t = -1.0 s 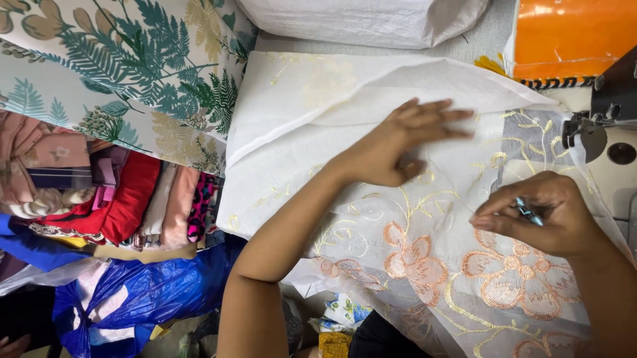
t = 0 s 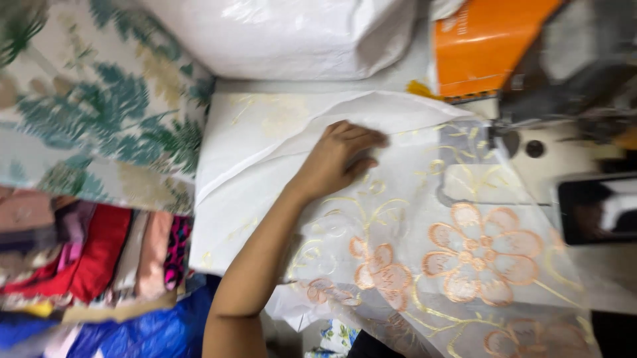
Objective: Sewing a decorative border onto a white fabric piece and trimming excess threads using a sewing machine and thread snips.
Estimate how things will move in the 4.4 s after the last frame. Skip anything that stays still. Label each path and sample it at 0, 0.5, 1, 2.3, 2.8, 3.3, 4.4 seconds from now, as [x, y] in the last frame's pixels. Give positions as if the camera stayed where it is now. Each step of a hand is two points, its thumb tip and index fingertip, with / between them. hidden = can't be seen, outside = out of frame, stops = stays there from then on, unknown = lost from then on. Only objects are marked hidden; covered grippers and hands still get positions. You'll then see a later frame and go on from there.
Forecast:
sheer white floral embroidered fabric: [378, 229] [385, 233] [350, 216] [358, 216] [361, 206] [363, 199] [364, 178]
left hand: [376, 165]/[386, 145] [348, 264]/[326, 222] [308, 175]/[292, 126] [494, 216]/[523, 185] [491, 223]/[514, 181] [487, 218]/[514, 187] [475, 196]/[508, 180]

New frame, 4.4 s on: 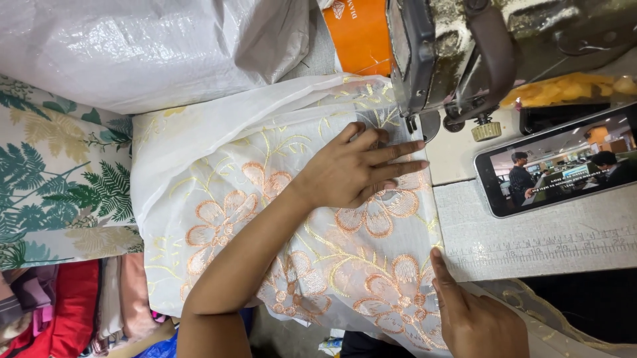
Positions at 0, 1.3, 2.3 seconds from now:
sheer white floral embroidered fabric: [289, 189] [277, 179] [267, 170]
left hand: [397, 186]/[426, 162] [387, 139]/[398, 134] [363, 100]/[364, 97]
right hand: [440, 283]/[437, 255] [450, 244]/[433, 206] [439, 208]/[426, 168]

